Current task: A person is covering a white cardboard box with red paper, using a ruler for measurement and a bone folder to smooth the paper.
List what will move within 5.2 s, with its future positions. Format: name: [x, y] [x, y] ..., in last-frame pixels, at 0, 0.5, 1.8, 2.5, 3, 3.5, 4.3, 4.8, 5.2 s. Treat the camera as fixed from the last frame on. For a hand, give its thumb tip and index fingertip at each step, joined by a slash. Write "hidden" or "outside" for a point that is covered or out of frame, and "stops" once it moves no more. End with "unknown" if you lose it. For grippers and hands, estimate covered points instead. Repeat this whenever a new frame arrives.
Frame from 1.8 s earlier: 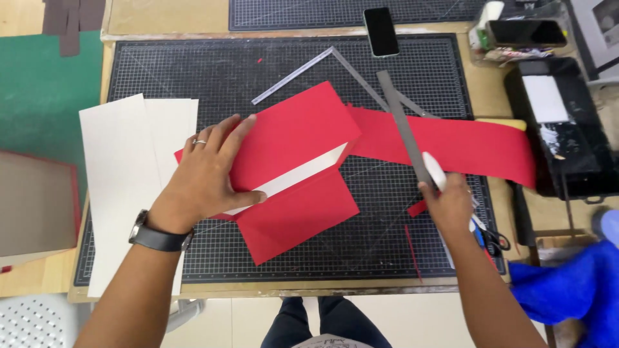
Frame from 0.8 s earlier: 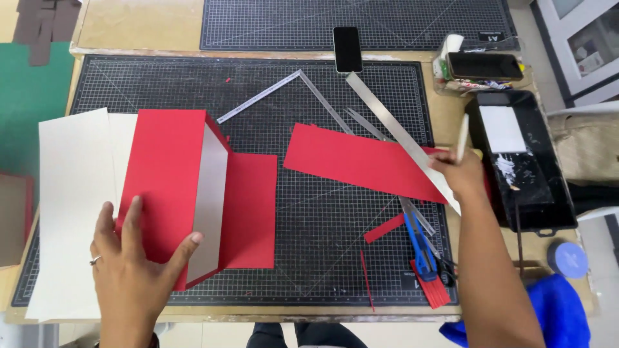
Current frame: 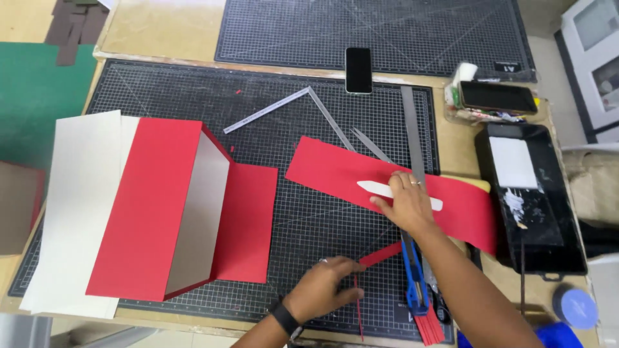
red-covered cardboard box: [166, 208] [166, 208] [166, 208] [166, 208] [175, 200] [197, 193] [187, 202] stops
white bone folder: [399, 195] [404, 156] [346, 169] [296, 202] [252, 257] [271, 240] [338, 216] [350, 224] [350, 224]
L-shaped metal square ruler: [331, 118] [331, 118] [321, 152] [282, 167] [256, 195] [249, 196] [260, 171] [265, 167] [268, 166]
long red paper strip: [392, 189] [389, 177] [410, 184] stops
blue utility knife: [414, 276] [414, 276] [414, 276] [414, 276] [414, 276] [414, 276] [414, 276] [407, 270] [373, 294]
short red paper offcut: [251, 224] [251, 224] [251, 224] [251, 224] [243, 226] [246, 238] [265, 237] stops
left hand: [361, 293]/[364, 268] [314, 296]/[316, 277] [306, 305]/[308, 291] outside/[146, 341] [180, 278]/[126, 203] [190, 278]/[165, 210] [270, 227]/[265, 208] [252, 206]/[252, 201] [251, 198]/[253, 199]
right hand: [371, 198]/[392, 182] [385, 154]/[396, 153] [336, 189]/[348, 179] [274, 209]/[287, 203] [238, 266]/[247, 254] [243, 240]/[259, 233] [338, 230]/[354, 211] [399, 287]/[419, 276] [365, 303]/[376, 283]

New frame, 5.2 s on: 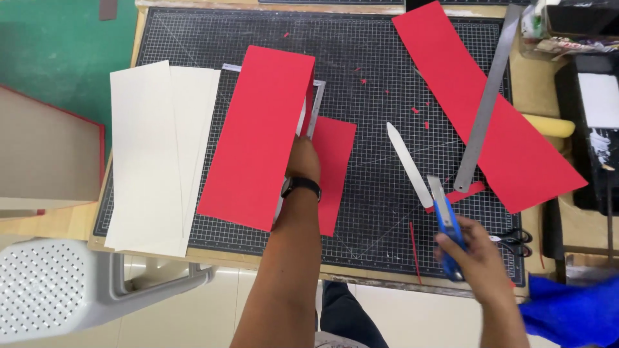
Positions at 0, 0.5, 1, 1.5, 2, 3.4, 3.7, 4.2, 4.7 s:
blue utility knife: [447, 230] [360, 178] [326, 152] [303, 133] [302, 135] hidden hidden hidden hidden
left hand: [302, 146]/[303, 148] [296, 139]/[297, 144] [292, 139]/[292, 143] [279, 143]/[278, 147] [303, 137]/[298, 142] [294, 141]/[295, 143] [295, 147]/[297, 149] [290, 155]/[289, 159] [291, 158]/[288, 162]
right hand: [439, 238]/[448, 220] [349, 184]/[356, 170] [317, 168]/[331, 146] [298, 162]/[318, 131] [306, 145]/[306, 139] [292, 248]/[297, 232] [286, 247]/[290, 236] [283, 246]/[291, 234] [277, 293]/[281, 281]

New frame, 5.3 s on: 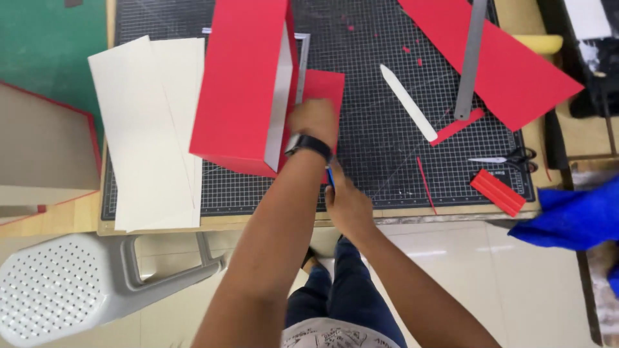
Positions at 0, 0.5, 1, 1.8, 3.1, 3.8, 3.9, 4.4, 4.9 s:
red-covered cardboard box: [247, 85] [241, 86] [238, 76] [207, 89] [281, 145] [316, 134] [316, 139] [311, 129] [302, 133]
white bone folder: [408, 102] [408, 102] [408, 102] [408, 102] [408, 102] [402, 91] [402, 94] [403, 44] [334, 77]
L-shaped metal square ruler: [302, 77] [302, 77] [302, 77] [293, 96] [340, 60] stops
blue utility knife: [330, 176] [351, 168] [363, 169] [312, 250] [487, 136] [490, 126] stops
short red paper offcut: [327, 97] [327, 97] [336, 123] [399, 116] stops
left hand: [315, 116]/[321, 116] [287, 114]/[231, 54] [275, 123]/[226, 69] [242, 116]/[191, 74] [304, 212]/[306, 194] [305, 99]/[291, 78] [285, 93]/[270, 75] [279, 83]/[274, 83] [274, 83]/[275, 83]
right hand: [333, 188]/[337, 156] [347, 187]/[365, 153] [355, 191]/[373, 166] [297, 264]/[298, 257] [479, 154]/[486, 125] [405, 108]/[410, 91] [400, 106]/[409, 87] [397, 61]/[400, 48] [326, 77]/[318, 53]

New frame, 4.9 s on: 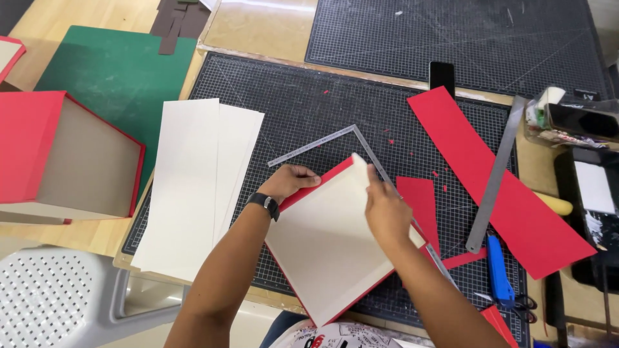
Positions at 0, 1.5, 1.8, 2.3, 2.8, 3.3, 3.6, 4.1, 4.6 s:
red-covered cardboard box: [339, 240] [337, 239] [332, 240] [338, 233] [352, 207] [353, 206] [340, 193] [357, 199] [393, 229]
white bone folder: [372, 189] [316, 216] [387, 171] [440, 221] [454, 235] stops
long thin glue brush: [606, 290] [606, 290] [606, 290] [606, 290] [606, 290] [606, 290] [604, 289] outside outside
left hand: [322, 183]/[322, 181] [284, 202]/[286, 201] [288, 203]/[291, 202] [318, 189]/[322, 175] [395, 179]/[410, 175] [399, 272]/[408, 252] [343, 277]/[343, 268] [353, 264]/[332, 253] [371, 159]/[371, 160]
right hand: [369, 193]/[367, 171] [314, 227]/[304, 215] [389, 180]/[390, 158] [435, 208]/[437, 199] [385, 273]/[416, 249] [589, 307]/outside [607, 307]/outside outside outside

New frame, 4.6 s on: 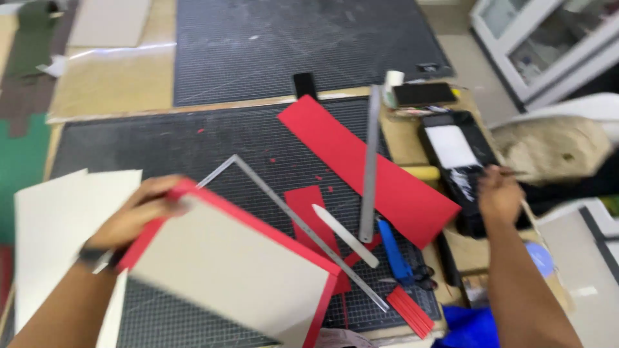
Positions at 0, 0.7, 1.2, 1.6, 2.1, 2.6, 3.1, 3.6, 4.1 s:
red-covered cardboard box: [232, 271] [258, 258] [251, 257] [253, 257] [260, 259] [256, 257] [254, 255] [263, 259] [259, 262]
long thin glue brush: [503, 173] [464, 147] [279, 143] [298, 147] [437, 166] [475, 163] [488, 181] [513, 186] [347, 213]
left hand: [185, 209]/[190, 209] [224, 204]/[225, 192] [214, 217]/[225, 195] [215, 216]/[228, 194] [219, 211]/[228, 195] [225, 210]/[232, 199] [226, 209]/[232, 200] [221, 211]/[232, 198] [222, 220]/[231, 200]
right hand: [496, 167]/[489, 171] [484, 147]/[475, 148] [259, 139]/[253, 156] [278, 144]/[274, 163] [431, 156]/[420, 167] [472, 157]/[467, 162] [492, 170]/[487, 177] [508, 170]/[501, 182] [314, 205]/[305, 213]

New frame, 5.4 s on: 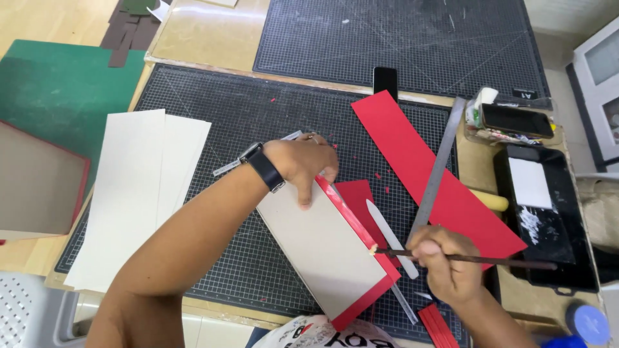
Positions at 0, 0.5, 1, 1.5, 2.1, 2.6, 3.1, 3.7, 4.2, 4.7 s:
long thin glue brush: [464, 258] [473, 288] [475, 301] [506, 303] [514, 279] [515, 274] [498, 283] [511, 289] [499, 258] [478, 220]
left hand: [302, 209]/[325, 185] [317, 229]/[333, 201] [317, 228]/[342, 208] [315, 227]/[343, 212] [317, 228]/[343, 214] [316, 224]/[347, 221] [315, 223]/[349, 223] [316, 224]/[347, 222] [316, 227]/[345, 217] [317, 227]/[345, 211]
right hand: [422, 240]/[412, 252] [442, 268]/[423, 265] [438, 283]/[427, 283] [463, 288]/[446, 288] [487, 271]/[465, 277] [488, 267]/[467, 275] [460, 275]/[445, 275] [476, 281]/[457, 284] [471, 245]/[453, 260] [449, 206]/[432, 228]

